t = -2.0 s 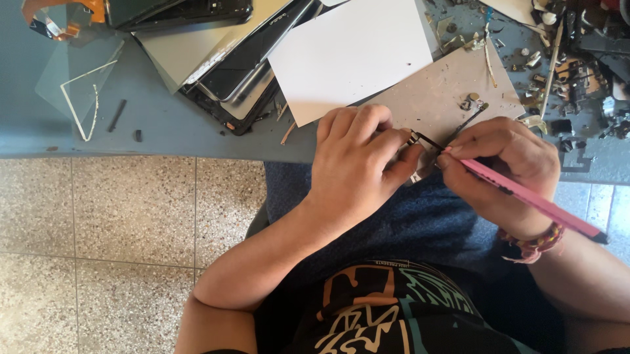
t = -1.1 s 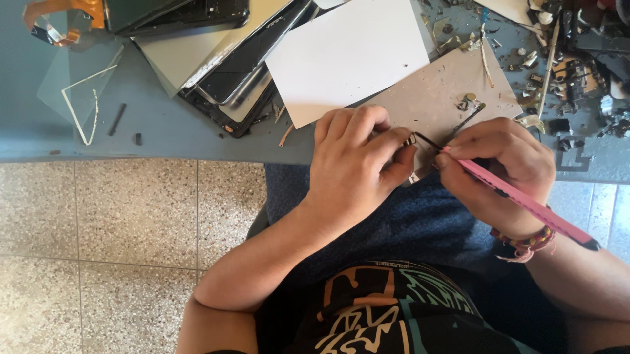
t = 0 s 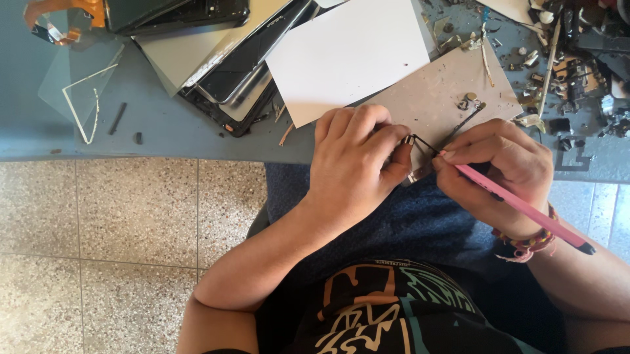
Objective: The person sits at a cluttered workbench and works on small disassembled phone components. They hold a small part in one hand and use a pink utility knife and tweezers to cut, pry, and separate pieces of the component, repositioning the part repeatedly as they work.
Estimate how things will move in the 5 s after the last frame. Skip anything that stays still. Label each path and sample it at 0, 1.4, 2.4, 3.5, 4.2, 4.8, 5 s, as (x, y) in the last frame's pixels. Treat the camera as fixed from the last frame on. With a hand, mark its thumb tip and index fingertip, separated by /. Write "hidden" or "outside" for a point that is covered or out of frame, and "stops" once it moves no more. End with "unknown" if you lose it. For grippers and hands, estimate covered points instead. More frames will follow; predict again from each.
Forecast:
pink utility knife: (504, 194) (496, 200) (503, 199) (492, 200) stops
left hand: (408, 146)/(402, 135) (403, 144)/(404, 125) (408, 149)/(410, 114) (408, 149)/(401, 136) (405, 147)/(394, 145) stops

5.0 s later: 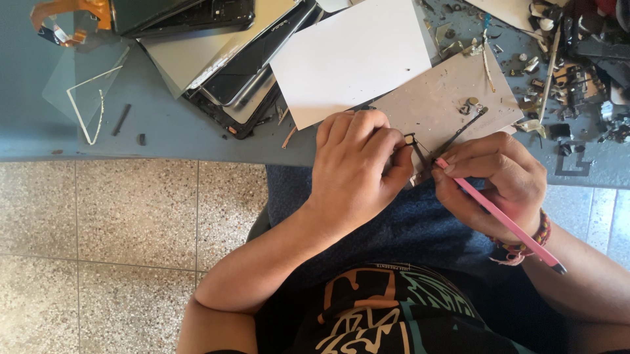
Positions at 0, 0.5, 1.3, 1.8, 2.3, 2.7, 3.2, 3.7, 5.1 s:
pink utility knife: (488, 206) (487, 206) (486, 207) (487, 207) (487, 206) (487, 207) (487, 206) (485, 207) (494, 194)
left hand: (405, 149)/(396, 145) (399, 145)/(397, 140) (399, 145)/(397, 141) (411, 153)/(399, 151) (417, 162)/(405, 154) (417, 162)/(406, 152) (419, 163)/(408, 149) (416, 162)/(410, 142) (405, 151)/(406, 138)
right hand: (436, 169)/(452, 170) (436, 169)/(453, 169) (436, 169)/(453, 169) (437, 170)/(453, 170) (437, 170)/(454, 170) (436, 170)/(453, 171) (436, 169)/(454, 171) (436, 170)/(454, 169) (456, 142)/(456, 136)

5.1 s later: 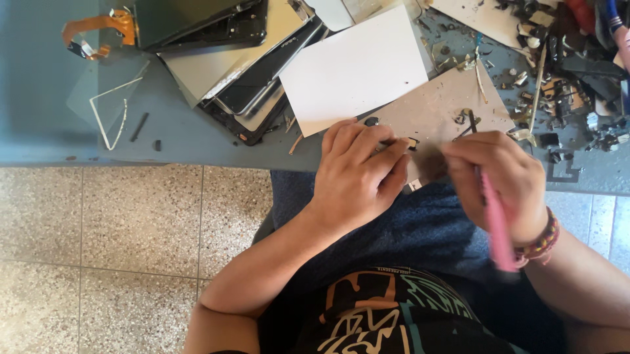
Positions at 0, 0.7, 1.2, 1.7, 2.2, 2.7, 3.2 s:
pink utility knife: (490, 200) (454, 179) (458, 181) (461, 185) stops
small black and metal phone component: (411, 144) (413, 149) (413, 154) stops
left hand: (405, 159)/(406, 146) (405, 159)/(406, 140) (404, 164)/(400, 154) (402, 167)/(399, 161) (407, 170)/(402, 156) stops
right hand: (453, 150)/(453, 145) (417, 165)/(425, 136) (415, 170)/(424, 145) (418, 171)/(424, 148) (420, 171)/(425, 144) (422, 169)/(425, 149) (421, 176)/(422, 148)

